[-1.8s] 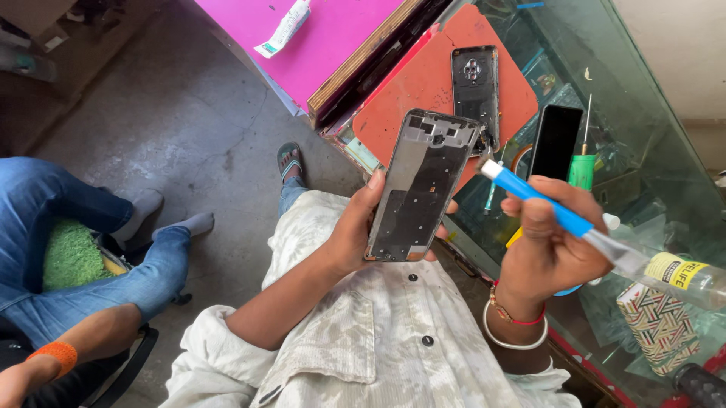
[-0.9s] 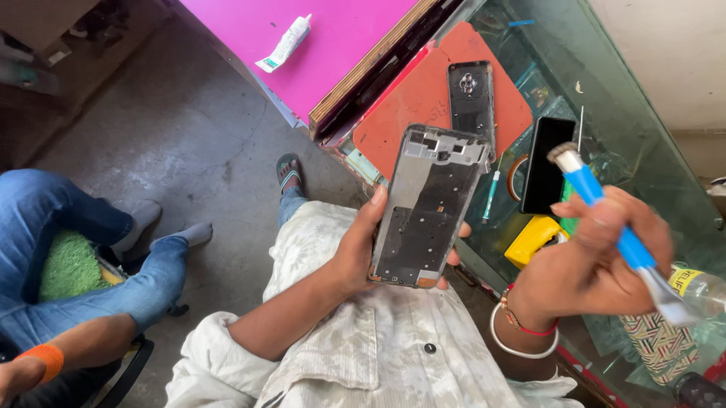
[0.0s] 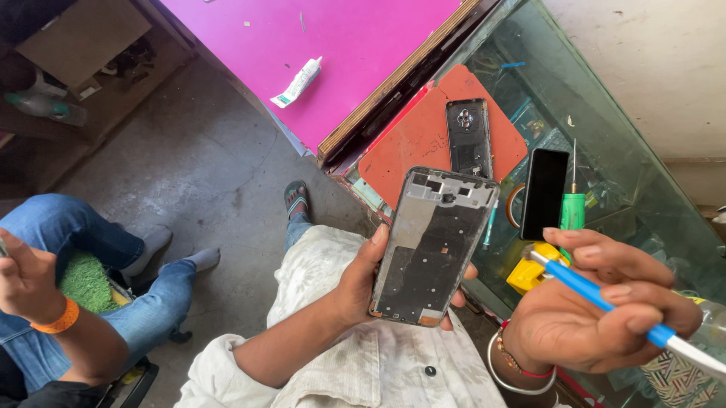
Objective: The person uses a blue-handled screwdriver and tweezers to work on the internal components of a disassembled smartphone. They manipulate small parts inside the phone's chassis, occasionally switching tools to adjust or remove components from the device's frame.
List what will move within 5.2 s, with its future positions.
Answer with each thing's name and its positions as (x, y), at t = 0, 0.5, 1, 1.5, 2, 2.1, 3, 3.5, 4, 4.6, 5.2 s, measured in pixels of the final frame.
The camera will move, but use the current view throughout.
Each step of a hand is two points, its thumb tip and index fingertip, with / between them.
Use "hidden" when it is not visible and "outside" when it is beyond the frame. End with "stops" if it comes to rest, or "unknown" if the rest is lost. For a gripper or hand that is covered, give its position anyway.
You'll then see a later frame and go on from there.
disassembled smartphone chassis: (433, 247) (366, 210) (391, 245) (392, 234) (405, 260) (403, 275) (410, 292) (411, 287) (413, 291) (415, 290) (414, 297)
blue-handled brush tool: (613, 306) (482, 235) stops
metal tweezers: hidden (432, 207) (435, 247) (471, 235) (456, 369) (433, 398) (498, 349) (517, 350) (520, 349) (538, 338) (530, 347)
left hand: (375, 220)/(454, 227) (327, 197)/(398, 192) (353, 203)/(419, 207) (358, 185)/(401, 169) (375, 200)/(431, 193) (367, 212)/(428, 196) (381, 226)/(441, 228) (383, 223)/(445, 222) (392, 228)/(451, 232) (394, 225)/(451, 229) (400, 228)/(459, 235)
right hand: (639, 303)/(612, 272) (472, 235)/(486, 223) (442, 251)/(451, 241) (468, 221)/(480, 205) (472, 251)/(491, 232) (452, 268)/(476, 253) (452, 263)/(467, 258) (462, 267)/(479, 263) (459, 274)/(475, 264) (466, 275)/(491, 260) (463, 275)/(477, 264)

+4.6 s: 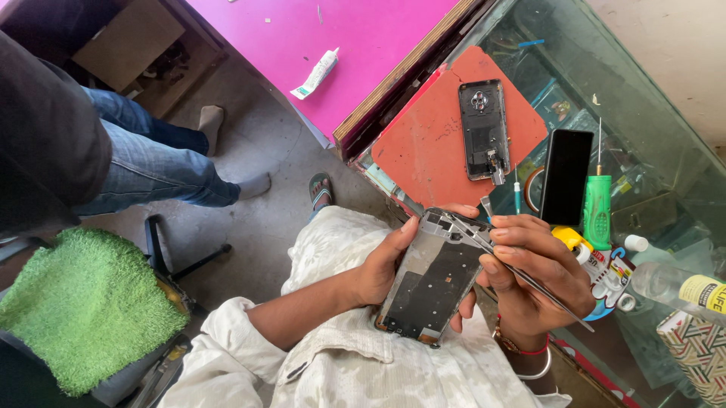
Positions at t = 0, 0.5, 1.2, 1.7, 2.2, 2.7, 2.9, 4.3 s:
metal tweezers: (525, 277) (520, 284) (513, 280) (511, 284) (515, 284) (517, 293) (510, 287) (534, 290)
left hand: (410, 213)/(468, 219) (416, 216)/(476, 225) (417, 207)/(475, 217) (419, 215)/(478, 224) (418, 215)/(478, 221) (427, 227)/(487, 237) (425, 221)/(485, 235) (393, 201)/(471, 205)
right hand: (482, 261)/(507, 246) (478, 261)/(492, 250) (483, 256)/(502, 250) (475, 255)/(490, 249) (486, 258)/(504, 256) (482, 262)/(500, 259) (472, 266)/(492, 260) (488, 271)/(517, 258)

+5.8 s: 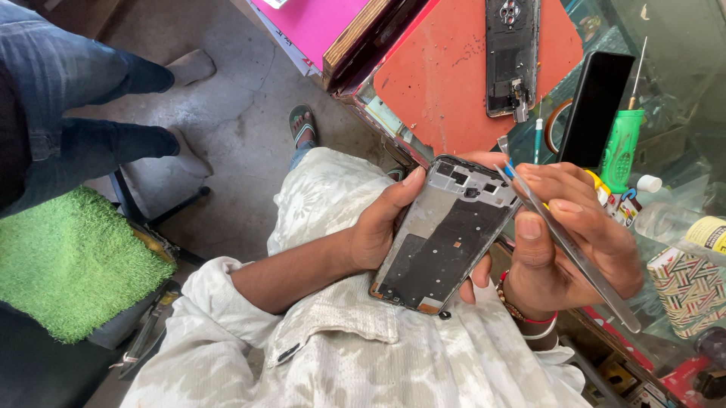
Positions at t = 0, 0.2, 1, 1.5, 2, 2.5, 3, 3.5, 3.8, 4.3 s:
disassembled smartphone chassis: (444, 236) (438, 237) (419, 244) stops
metal tweezers: (569, 248) (561, 248) (530, 257) (541, 256) (517, 256) (507, 279) (525, 283) (516, 280) (519, 278) (524, 272)
left hand: (418, 162)/(494, 166) (412, 162)/(483, 171) (406, 160)/(460, 189) (403, 168)/(458, 192) (408, 166)/(459, 191) (415, 167)/(471, 187) (414, 171)/(464, 194) (412, 174)/(464, 197) (415, 170)/(464, 193) (417, 170)/(467, 190)
right hand: (528, 217)/(569, 201) (507, 224)/(545, 203) (468, 206)/(496, 210) (461, 216)/(484, 207) (436, 216)/(465, 210) (431, 214)/(462, 222) (454, 210)/(486, 223) (429, 221)/(465, 228) (426, 220)/(462, 227) (437, 215)/(473, 222)

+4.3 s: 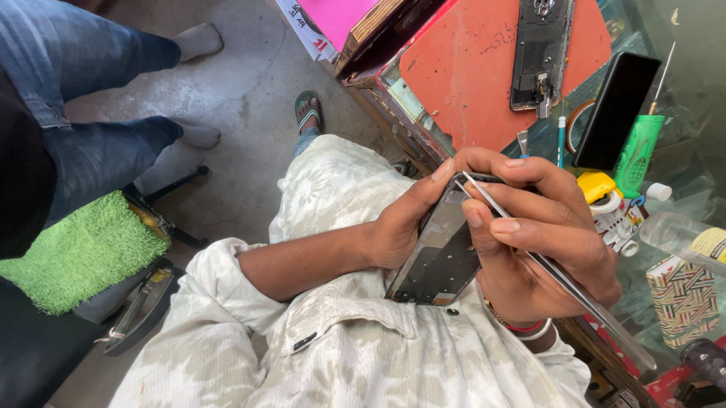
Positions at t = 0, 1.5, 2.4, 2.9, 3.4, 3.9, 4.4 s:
disassembled smartphone chassis: (439, 243) (441, 243) (450, 229) stops
metal tweezers: (558, 272) (552, 280) (522, 241) (537, 233) (533, 230) (522, 235) (524, 236)
left hand: (445, 161)/(493, 186) (450, 163)/(502, 183) (437, 136)/(499, 173) (440, 139)/(503, 177) (446, 141)/(505, 183) stops
right hand: (467, 208)/(508, 218) (469, 204)/(508, 213) (471, 227)/(516, 213) (507, 211)/(531, 212) (499, 211)/(523, 211) (490, 221)/(509, 215) (487, 217)/(511, 213)

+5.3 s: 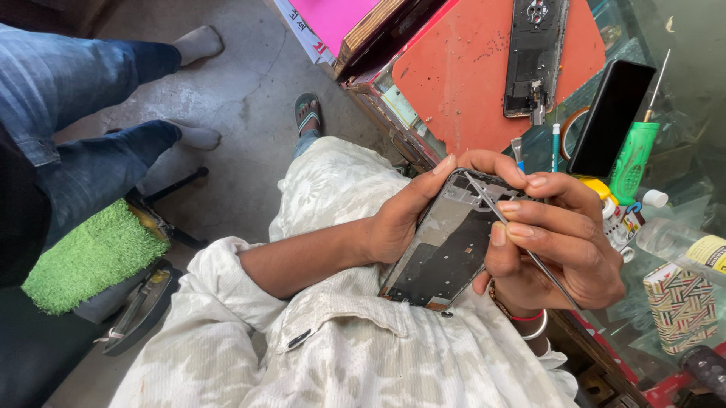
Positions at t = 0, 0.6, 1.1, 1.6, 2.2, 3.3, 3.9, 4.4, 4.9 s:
metal tweezers: (528, 247) (519, 253) (518, 250) (534, 263) (536, 265) (537, 281) (539, 276) (549, 268) (594, 256)
left hand: (444, 152)/(501, 193) (442, 154)/(500, 192) (443, 151)/(497, 184) (438, 147)/(499, 183) (440, 156)/(497, 193) (452, 171)/(505, 202) (442, 167)/(501, 196) (442, 161)/(498, 193) (446, 156)/(509, 185)
right hand: (499, 223)/(522, 227) (483, 226)/(506, 226) (492, 213)/(511, 219) (509, 229)/(536, 233) (503, 229)/(524, 231) (498, 233)/(520, 235) (490, 231)/(519, 234) (487, 224)/(528, 213) (498, 211)/(540, 200)

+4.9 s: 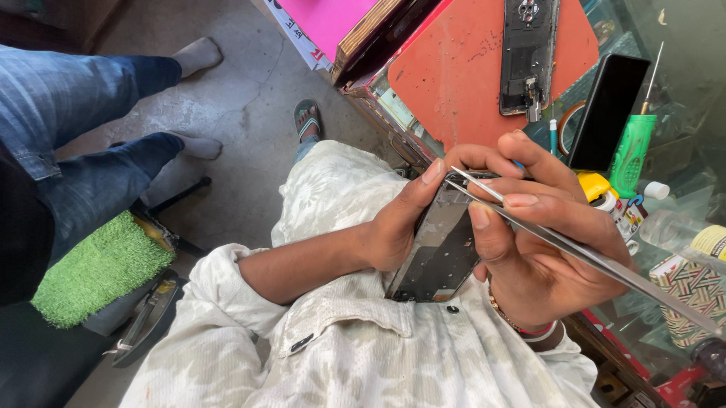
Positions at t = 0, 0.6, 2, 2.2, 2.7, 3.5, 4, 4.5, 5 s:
disassembled smartphone chassis: (438, 238) (435, 240) (434, 234) (433, 235) (441, 216) (411, 157) (420, 150) (427, 156) (430, 157)
blue-handled brush tool: (520, 165) (520, 165) (520, 165) (520, 165) (520, 165) (520, 165) (546, 60) outside outside
metal tweezers: (581, 252) (581, 254) (580, 236) (571, 236) (608, 210) (562, 146) (553, 124) stops
left hand: (434, 158)/(498, 184) (431, 168)/(490, 183) (422, 164)/(480, 175) (424, 161)/(480, 174) (403, 134)/(475, 140) (378, 94)/(443, 121) (392, 90)/(451, 126) (402, 98)/(450, 135) (408, 103)/(452, 137)
right hand: (487, 210)/(526, 198) (491, 198)/(548, 196) (497, 185)/(538, 189) (486, 188)/(528, 185) (545, 177)/(574, 168) (523, 184)/(545, 176) (507, 168)/(521, 160) (474, 114)/(492, 112) (458, 113)/(464, 104)

